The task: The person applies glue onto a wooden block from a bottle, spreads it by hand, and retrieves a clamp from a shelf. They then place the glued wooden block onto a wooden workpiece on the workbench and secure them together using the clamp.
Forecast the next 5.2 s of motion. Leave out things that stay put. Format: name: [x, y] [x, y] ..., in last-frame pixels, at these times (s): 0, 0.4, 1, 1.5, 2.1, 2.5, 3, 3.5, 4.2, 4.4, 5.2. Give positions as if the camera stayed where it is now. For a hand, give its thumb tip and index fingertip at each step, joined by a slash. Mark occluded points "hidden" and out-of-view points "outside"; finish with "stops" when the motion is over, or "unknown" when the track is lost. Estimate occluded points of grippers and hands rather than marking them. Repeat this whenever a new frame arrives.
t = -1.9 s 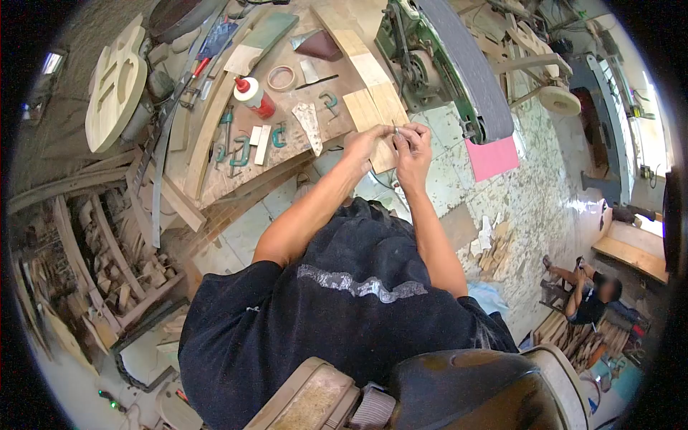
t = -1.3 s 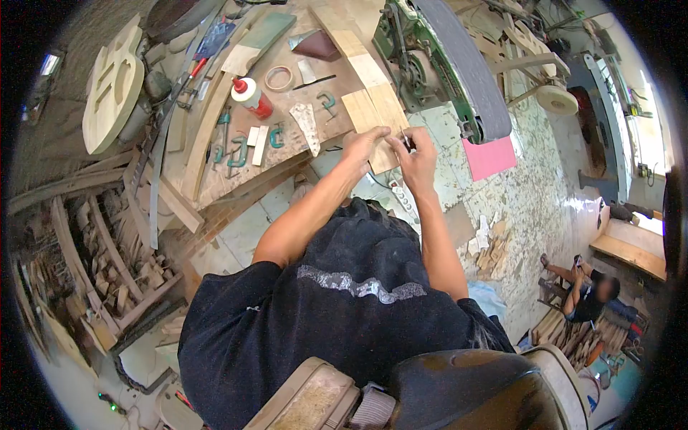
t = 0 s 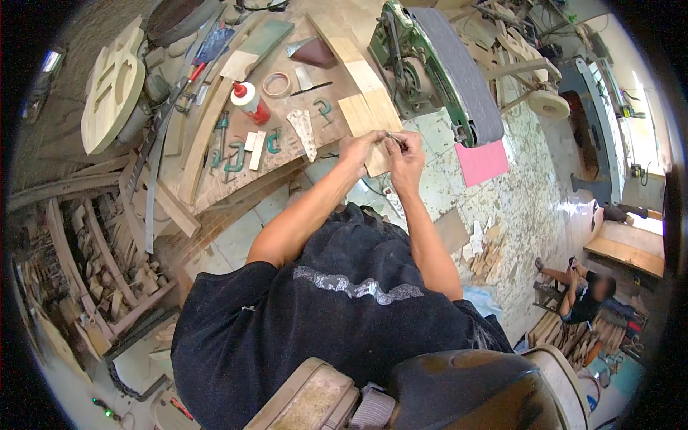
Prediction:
short wooden block: [363, 130] [364, 129] [363, 130] [364, 130] [363, 130] [364, 131] [364, 133] [355, 122] [354, 137] [340, 140] [337, 153]
long wooden guitar neck blank: [359, 70] [359, 70] [359, 70] [359, 70] [359, 70] [359, 70] [359, 70] [359, 70] [372, 82] [369, 80] [353, 88]
small green C-clamp: [388, 137] [387, 135] [387, 138] [390, 143] [387, 140] [388, 140] [388, 141] [369, 128] [365, 149] [352, 151] [348, 165]
left hand: [381, 133]/[381, 134] [379, 131]/[379, 131] [381, 132]/[380, 133] [382, 133]/[379, 134] [380, 131]/[381, 132] [382, 134]/[382, 133] [381, 137]/[384, 135] [364, 122]/[372, 123] [363, 133]/[367, 139] [350, 137]/[353, 142] [345, 151]/[349, 155]
right hand: [387, 142]/[391, 137] [386, 142]/[393, 139] [387, 144]/[389, 138] [395, 152]/[399, 146] [391, 149]/[397, 148] [391, 148]/[396, 146] [392, 150]/[397, 147] [372, 130]/[377, 129] [408, 144]/[413, 148] [395, 144]/[399, 147] [373, 162]/[376, 154]

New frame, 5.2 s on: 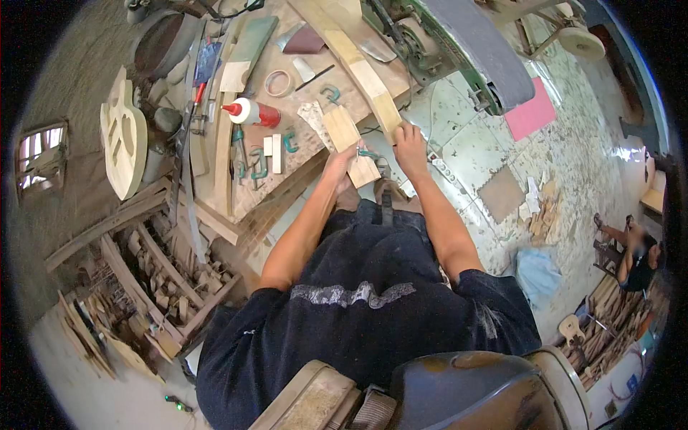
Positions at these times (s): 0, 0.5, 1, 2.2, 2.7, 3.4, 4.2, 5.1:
short wooden block: [350, 144] [347, 145] [376, 145] [377, 140] stops
long wooden guitar neck blank: [358, 64] [353, 69] [362, 78] stops
small green C-clamp: [365, 154] [358, 158] [400, 155] [398, 146] [397, 145] [395, 145] [396, 144] [390, 142]
left hand: [358, 141]/[365, 143] [346, 142]/[367, 140] [378, 142]/[384, 140] [379, 134]/[377, 130] [385, 138]/[382, 132] stops
right hand: [397, 142]/[397, 133] [398, 157]/[391, 141] [402, 158]/[400, 153] [399, 146]/[402, 146] [399, 146]/[402, 145] [399, 146]/[400, 145] [400, 147]/[401, 141] [389, 148]/[392, 143]

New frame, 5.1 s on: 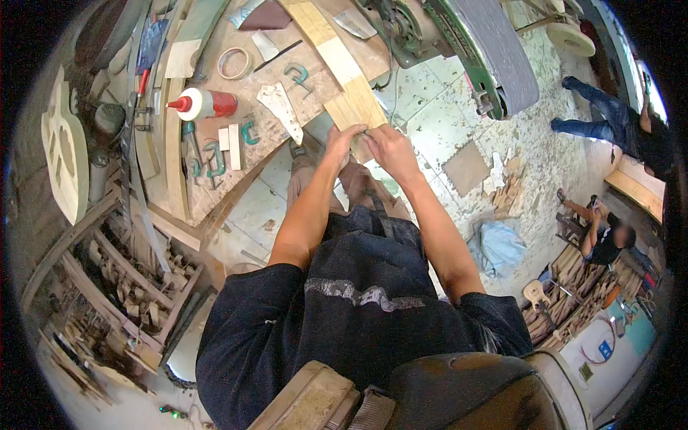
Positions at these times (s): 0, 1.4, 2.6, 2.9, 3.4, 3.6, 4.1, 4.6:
small green C-clamp: [368, 133] [373, 131] [372, 133] [372, 132] [377, 134] [377, 134] [375, 133] [381, 131]
left hand: [363, 126]/[360, 119] [364, 125]/[360, 119] [364, 125]/[359, 120] [364, 124]/[359, 119] [362, 116]/[356, 111] [366, 119]/[359, 114] [362, 116]/[356, 113] [354, 111]/[353, 107]
right hand: [368, 141]/[372, 135] [377, 144]/[378, 135] [373, 139]/[382, 140] [371, 136]/[382, 139] [383, 117]/[388, 107] [375, 122]/[375, 112] [374, 121]/[375, 110] [381, 115]/[384, 107]

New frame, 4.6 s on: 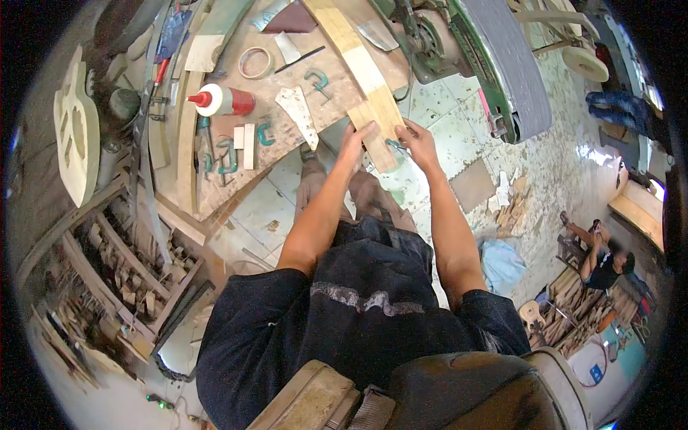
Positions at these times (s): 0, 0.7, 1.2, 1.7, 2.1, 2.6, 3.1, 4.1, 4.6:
long wooden guitar neck blank: [360, 63] [351, 50] stops
small green C-clamp: [265, 134] [265, 134] [267, 139] [289, 170] [271, 173] [261, 163] [261, 179] [254, 194] [255, 189]
left hand: [371, 122]/[369, 118] [253, 141]/[252, 137] [264, 145]/[259, 138] [278, 162]/[281, 166] [268, 160]/[272, 186] [247, 146]/[255, 170] [260, 156]/[260, 186] [250, 173]/[254, 197] [252, 169]/[256, 192]
right hand: [397, 128]/[400, 121] [423, 145]/[420, 144] [400, 139]/[400, 131] [283, 176]/[289, 179] [268, 201]/[266, 191] [268, 175]/[263, 169] [270, 195]/[264, 197] [261, 210]/[257, 208] [268, 214]/[259, 208]

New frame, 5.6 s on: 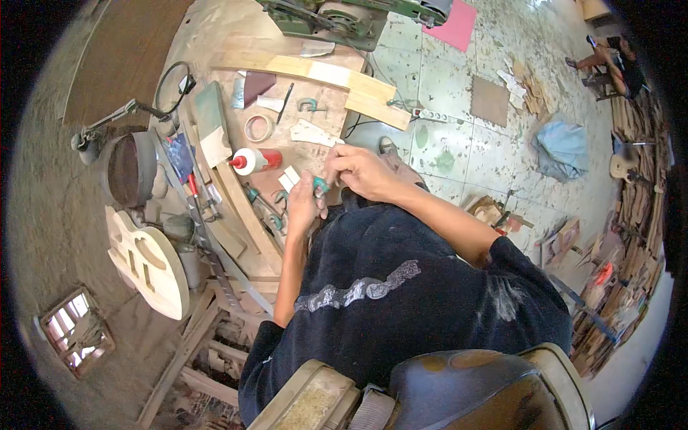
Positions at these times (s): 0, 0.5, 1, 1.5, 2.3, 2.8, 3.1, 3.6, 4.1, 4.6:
small green C-clamp: [319, 185] [321, 178] [321, 178] [319, 179] [324, 179] [333, 172] [355, 158] [406, 142] [405, 157] [400, 202]
left hand: [305, 171]/[321, 187] [305, 167]/[323, 181] [305, 166]/[323, 182] [304, 168]/[322, 181] [311, 170]/[327, 179] [320, 164]/[334, 174] [347, 149]/[343, 155] [398, 143]/[392, 145] [401, 169]/[398, 166] [395, 204]/[386, 206]
right hand: [333, 176]/[328, 174] [334, 181]/[326, 175] [338, 175]/[333, 174] [337, 171]/[328, 167] [339, 180]/[336, 175] [343, 155]/[335, 157] [368, 160]/[366, 156] [415, 142]/[413, 134] [416, 162]/[415, 151] [415, 204]/[407, 196]

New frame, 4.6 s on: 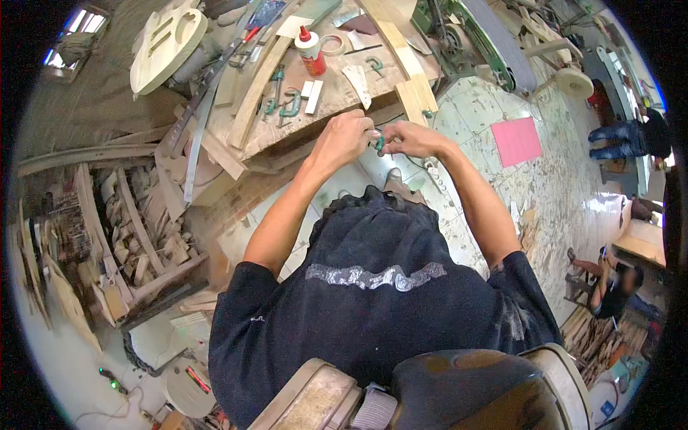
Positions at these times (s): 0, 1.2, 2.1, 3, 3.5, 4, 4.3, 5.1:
small green C-clamp: [378, 143] [368, 156] [366, 163] [368, 167] [373, 165] [372, 168] [367, 170] [375, 156]
left hand: [376, 135]/[368, 133] [360, 152]/[358, 149] [358, 156]/[358, 153] [362, 160]/[359, 157] [363, 162]/[360, 159] [363, 165]/[359, 162] [357, 163]/[355, 161] [367, 149]/[363, 145]
right hand: [386, 157]/[384, 151] [374, 169]/[380, 159] [372, 172]/[383, 166] [375, 175]/[375, 174] [375, 176]/[375, 170] [375, 180]/[383, 176] [372, 178]/[379, 176] [384, 168]/[392, 160]

